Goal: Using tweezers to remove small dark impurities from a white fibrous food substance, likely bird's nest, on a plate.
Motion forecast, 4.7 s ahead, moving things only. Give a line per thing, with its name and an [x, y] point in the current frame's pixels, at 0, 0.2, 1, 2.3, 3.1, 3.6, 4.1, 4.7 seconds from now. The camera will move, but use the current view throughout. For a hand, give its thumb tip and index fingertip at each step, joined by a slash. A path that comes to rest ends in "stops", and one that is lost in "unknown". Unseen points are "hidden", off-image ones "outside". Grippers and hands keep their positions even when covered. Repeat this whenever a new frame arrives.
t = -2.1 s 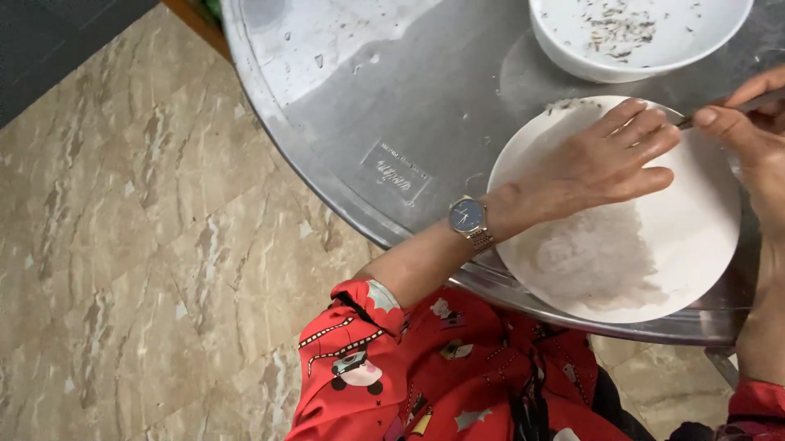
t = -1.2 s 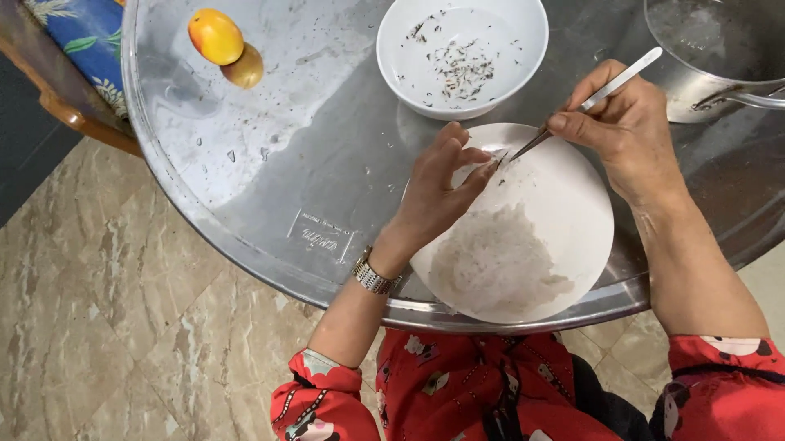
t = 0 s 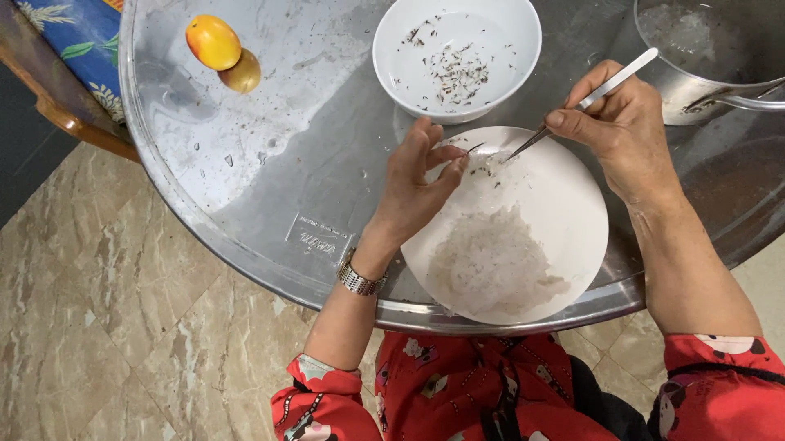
metal tweezers: [583, 105] [579, 107] [582, 106] [586, 102] [559, 112] [559, 111] [563, 164] [569, 123]
left hand: [462, 161]/[434, 160] [478, 167]/[448, 165] [463, 156]/[447, 117] [445, 145]/[427, 105] [460, 160]/[432, 107] [460, 160]/[439, 108] [453, 154]/[419, 99] [465, 171]/[435, 150]
right hand: [547, 117]/[570, 111] [545, 120]/[569, 108] [548, 117]/[569, 117] [555, 110]/[574, 103] [526, 125]/[549, 112] [528, 123]/[551, 110] [539, 190]/[542, 183] [534, 138]/[551, 132]

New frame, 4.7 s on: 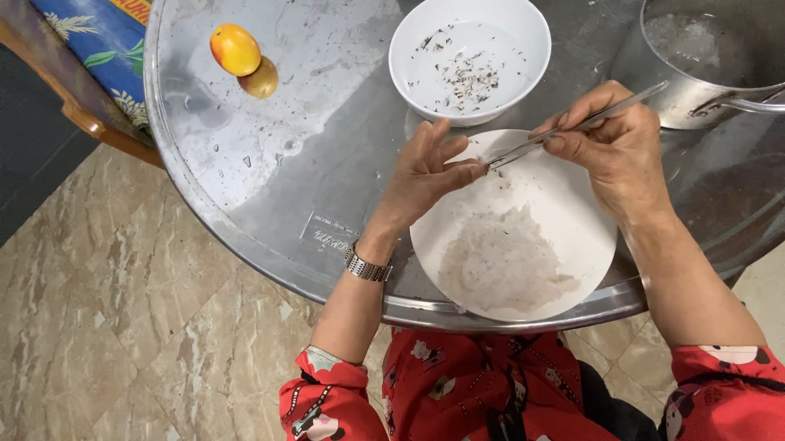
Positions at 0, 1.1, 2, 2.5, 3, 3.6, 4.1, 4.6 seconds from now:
metal tweezers: [579, 125] [550, 41] [555, 146] [572, 131] [587, 129] stops
left hand: [477, 170]/[449, 150] [461, 149]/[447, 110] [481, 172]/[472, 154] [496, 178]/[471, 154] [490, 171]/[452, 157] stops
right hand: [545, 139]/[561, 133] [511, 63]/[528, 50] [520, 165]/[532, 157] [536, 145]/[556, 136] [554, 137]/[575, 127] [540, 144]/[563, 135] [545, 140]/[572, 134] [546, 138]/[571, 133]

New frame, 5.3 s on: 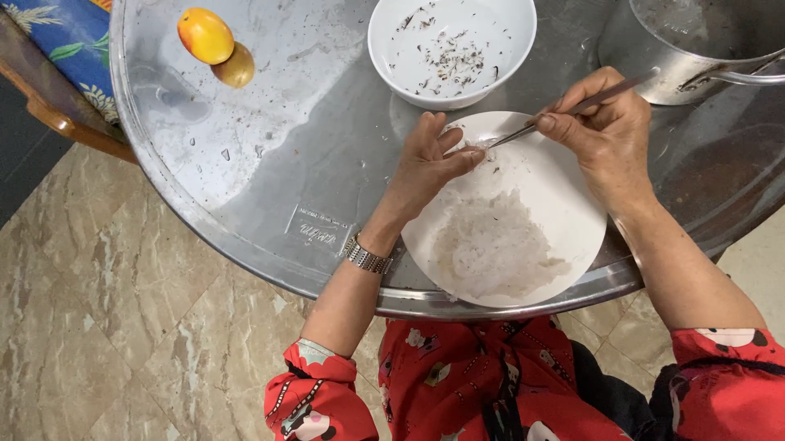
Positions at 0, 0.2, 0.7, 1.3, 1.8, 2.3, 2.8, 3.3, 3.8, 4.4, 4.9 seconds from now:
metal tweezers: [573, 109] [575, 107] [572, 107] [567, 107] [568, 111] [564, 111] [571, 105] [574, 103] outside [538, 67] [537, 71]
left hand: [481, 153]/[432, 143] [479, 149]/[437, 141] [473, 149]/[430, 141] [481, 154]/[444, 139] [482, 157]/[438, 144] [483, 155]/[454, 137] [482, 153]/[438, 143] [483, 152]/[441, 110] [470, 141]/[448, 105] [481, 125]/[427, 113] [474, 115]/[421, 83]
right hand: [536, 117]/[563, 108] [539, 117]/[565, 107] [552, 105]/[576, 98] [549, 105]/[567, 106] [536, 118]/[561, 108] [533, 122]/[557, 109] [542, 113]/[567, 103] [551, 102]/[572, 97] [542, 4]/[564, 2] [509, 69]/[530, 63] [516, 65]/[533, 64]

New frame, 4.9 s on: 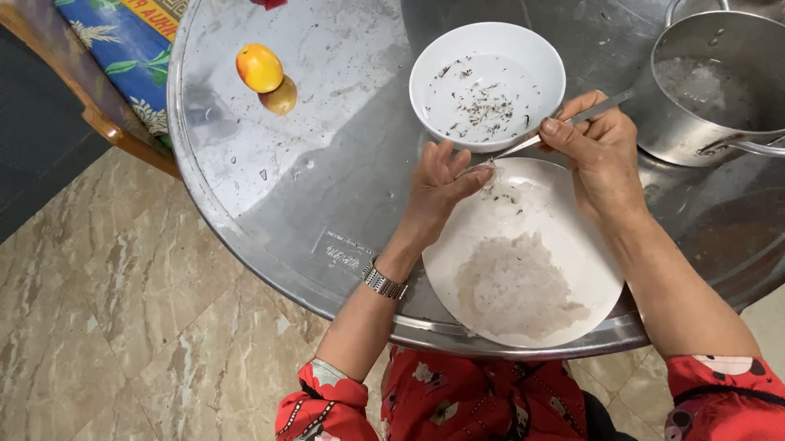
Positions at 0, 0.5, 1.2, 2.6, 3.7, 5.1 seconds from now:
metal tweezers: [564, 125] [559, 128] [565, 124] [589, 92] [558, 136] [631, 184]
left hand: [506, 160]/[455, 127] [510, 159]/[452, 124] [509, 156]/[438, 122] [484, 170]/[457, 141] [504, 166]/[423, 126] [484, 240]/[473, 223]
right hand: [545, 119]/[560, 119] [537, 125]/[554, 123] [541, 123]/[560, 120] [559, 91]/[582, 90] [532, 144]/[548, 135] [595, 198]/[608, 188]

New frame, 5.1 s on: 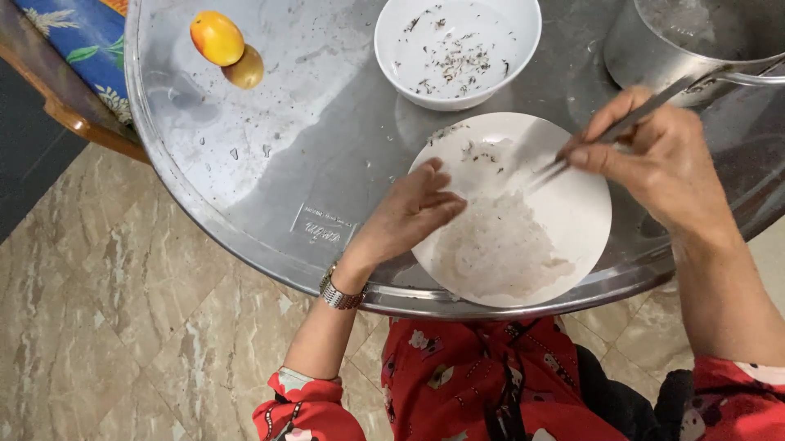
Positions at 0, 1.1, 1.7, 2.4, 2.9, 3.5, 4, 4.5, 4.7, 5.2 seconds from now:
metal tweezers: [611, 132] [572, 110] [580, 103] [580, 114] [579, 112] [586, 107] [599, 99] [586, 104] [586, 103] [575, 108]
left hand: [461, 205]/[451, 189] [487, 165]/[450, 117] [488, 155]/[458, 112] [488, 157]/[455, 112] [485, 154]/[463, 129] [485, 155]/[462, 117] [481, 153]/[454, 113] [482, 160]/[462, 115] [479, 156]/[460, 116] [481, 157]/[460, 122]
right hand: [574, 151]/[586, 139] [539, 121]/[561, 112] [555, 109]/[574, 100] [542, 123]/[566, 115] [549, 117]/[575, 107] [556, 109]/[579, 102] [579, 95]/[596, 101] [562, 102]/[584, 99] [570, 99]/[587, 102] [556, 107]/[567, 108]

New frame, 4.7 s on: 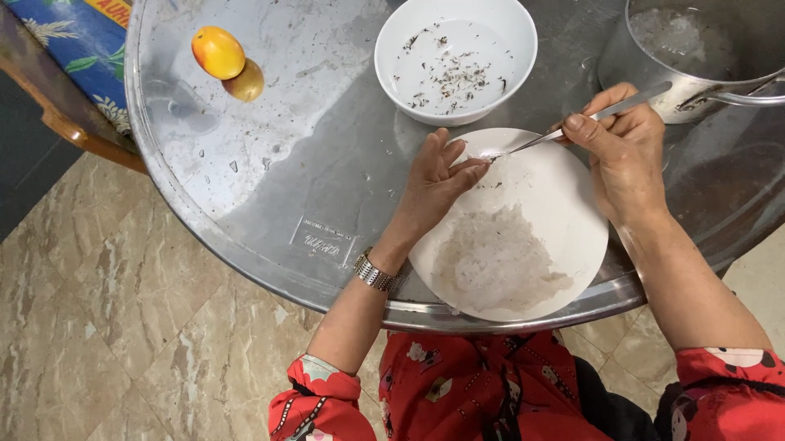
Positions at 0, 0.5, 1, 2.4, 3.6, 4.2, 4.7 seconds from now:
metal tweezers: [583, 121] [571, 126] [584, 118] [582, 124] [564, 107] [549, 109] [554, 110]
left hand: [477, 170]/[458, 131] [479, 172]/[459, 138] [479, 167]/[454, 124] [481, 166]/[454, 125] [462, 162]/[433, 152] [472, 168]/[447, 127] [472, 167]/[449, 127]
right hand: [567, 117]/[583, 120] [553, 124]/[563, 126] [563, 114]/[576, 122] [552, 124]/[573, 121] [535, 117]/[556, 102] [527, 109]/[546, 99] [537, 108]/[554, 102]

